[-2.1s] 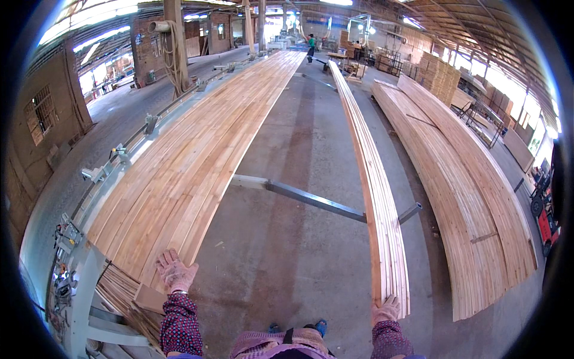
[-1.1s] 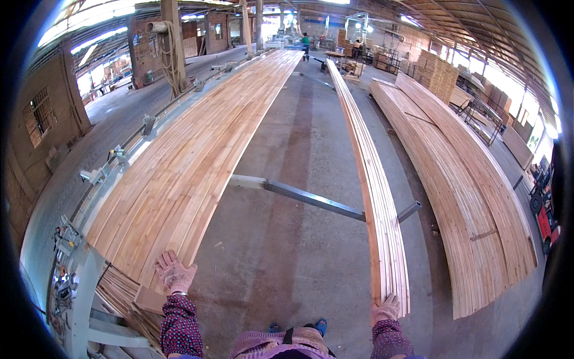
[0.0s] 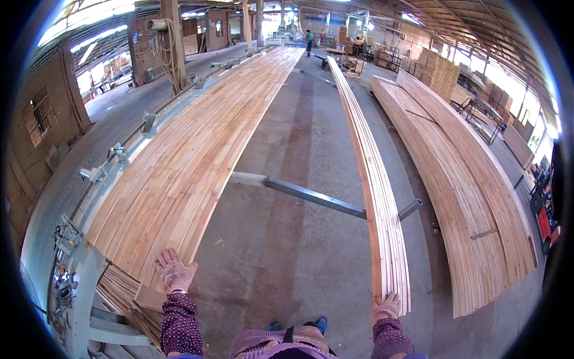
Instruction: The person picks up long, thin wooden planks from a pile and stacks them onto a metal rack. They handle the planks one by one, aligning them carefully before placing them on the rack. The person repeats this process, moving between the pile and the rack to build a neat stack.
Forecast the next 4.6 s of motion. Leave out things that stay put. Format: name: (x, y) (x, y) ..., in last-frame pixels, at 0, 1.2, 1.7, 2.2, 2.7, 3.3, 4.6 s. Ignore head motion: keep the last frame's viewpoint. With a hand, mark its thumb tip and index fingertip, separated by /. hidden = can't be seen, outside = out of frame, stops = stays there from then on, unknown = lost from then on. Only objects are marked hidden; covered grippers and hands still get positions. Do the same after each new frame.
left hand: (193, 266)/(168, 249) (193, 266)/(168, 250) (194, 265)/(169, 249) (196, 264)/(171, 249) (196, 264)/(172, 250) (198, 263)/(172, 248) (212, 270)/(187, 254)

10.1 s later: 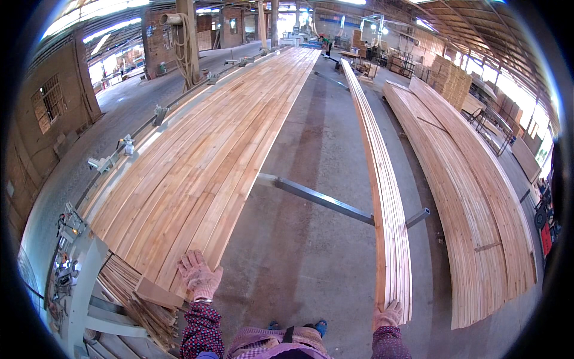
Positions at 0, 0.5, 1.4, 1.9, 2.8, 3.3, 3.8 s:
left hand: (219, 268)/(194, 251) (219, 268)/(195, 251) (222, 269)/(196, 251) (233, 274)/(209, 254) stops

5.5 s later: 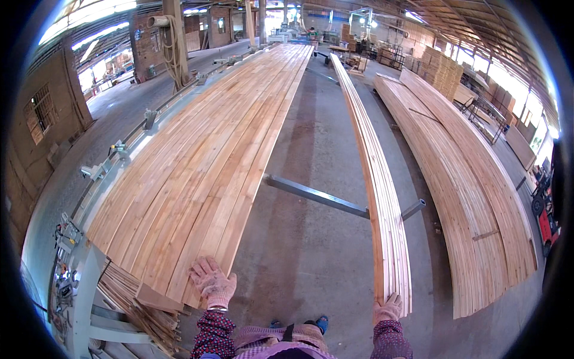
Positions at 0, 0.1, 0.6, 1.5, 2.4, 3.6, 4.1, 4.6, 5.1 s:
left hand: (232, 274)/(206, 257) (233, 274)/(208, 256) (232, 275)/(208, 257) (232, 275)/(207, 257) (232, 275)/(207, 257) (232, 274)/(207, 257) (238, 276)/(214, 257) (259, 279)/(250, 261) (259, 282)/(249, 263)

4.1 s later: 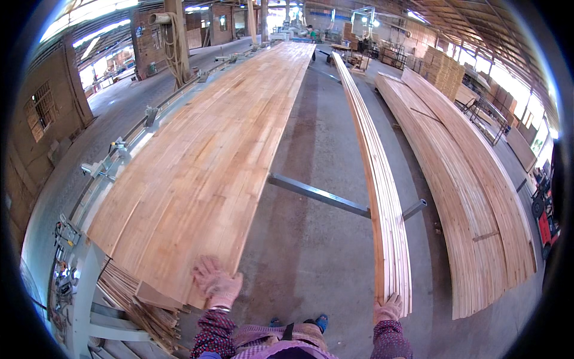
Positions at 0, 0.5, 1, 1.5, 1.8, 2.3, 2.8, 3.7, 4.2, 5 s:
long thin wooden plank: (266, 162) (266, 162) (266, 162) (266, 162) (272, 207) (281, 235) (321, 230) (356, 231) (361, 220) (365, 234)
long thin wooden plank: (256, 160) (256, 160) (256, 160) (256, 160) (256, 160) (256, 160) (274, 222) (345, 231) (353, 221) (357, 234)
long thin wooden plank: (245, 158) (245, 158) (245, 158) (245, 158) (245, 158) (245, 158) (245, 158) (397, 224) (408, 204) (399, 219)
long thin wooden plank: hidden (243, 155) (243, 155) (243, 155) (243, 155) (243, 155) (243, 155) (243, 155) (308, 219) (327, 238)
left hand: (238, 275)/(213, 256) (259, 279)/(250, 260) (258, 281)/(248, 262) (232, 282)/(216, 262) (233, 282)/(226, 267) (226, 326)/(214, 313) (233, 319)/(230, 310) (314, 349)/(316, 347) (287, 331)/(285, 327) (343, 296)/(322, 279)
right hand: (376, 301)/(397, 294) (376, 301)/(397, 294) (376, 301)/(395, 294) (312, 302)/(321, 294) (244, 297)/(236, 294) (265, 299)/(256, 298) (302, 306)/(300, 304) (326, 317)/(335, 311) (327, 319)/(328, 317) (325, 320)/(342, 315)

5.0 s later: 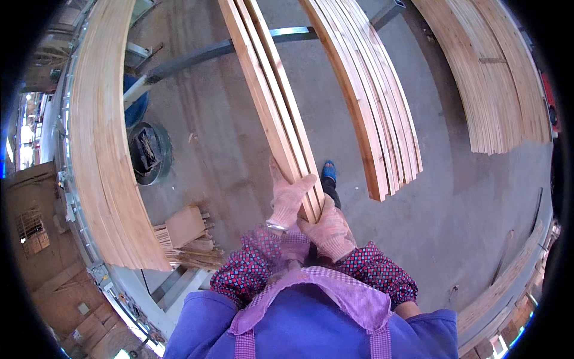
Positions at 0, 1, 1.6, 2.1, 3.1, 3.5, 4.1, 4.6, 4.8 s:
long thin wooden plank: (283, 94) (356, 89) (365, 101) (355, 69) (161, 62) stops
long thin wooden plank: (274, 96) (357, 88) (368, 101) (354, 69) (160, 65) stops
long thin wooden plank: (265, 99) (357, 87) (366, 101) (349, 70) (167, 64) stops
long thin wooden plank: (256, 101) (338, 94) (344, 103) (335, 73) (167, 67) stops
pair of long wooden planks: (109, 130) (109, 130) (109, 130) (109, 130) (135, 109) (140, 110) (191, 82) (284, 78) (299, 81)
left hand: (312, 177)/(280, 157) (363, 180)/(341, 162) (362, 180)/(332, 163) (364, 181)/(342, 166) (170, 205)/(145, 201) (178, 214)/(187, 204) (242, 197)/(252, 184) (343, 183)/(318, 165) (356, 184)/(327, 169)
right hand: (300, 219)/(325, 197) (365, 210)/(379, 205) (389, 208)/(364, 200) (381, 199)/(360, 195) (219, 202)/(220, 198) (193, 231)/(192, 221) (248, 230)/(267, 197) (322, 211)/(346, 199) (335, 212)/(356, 201)

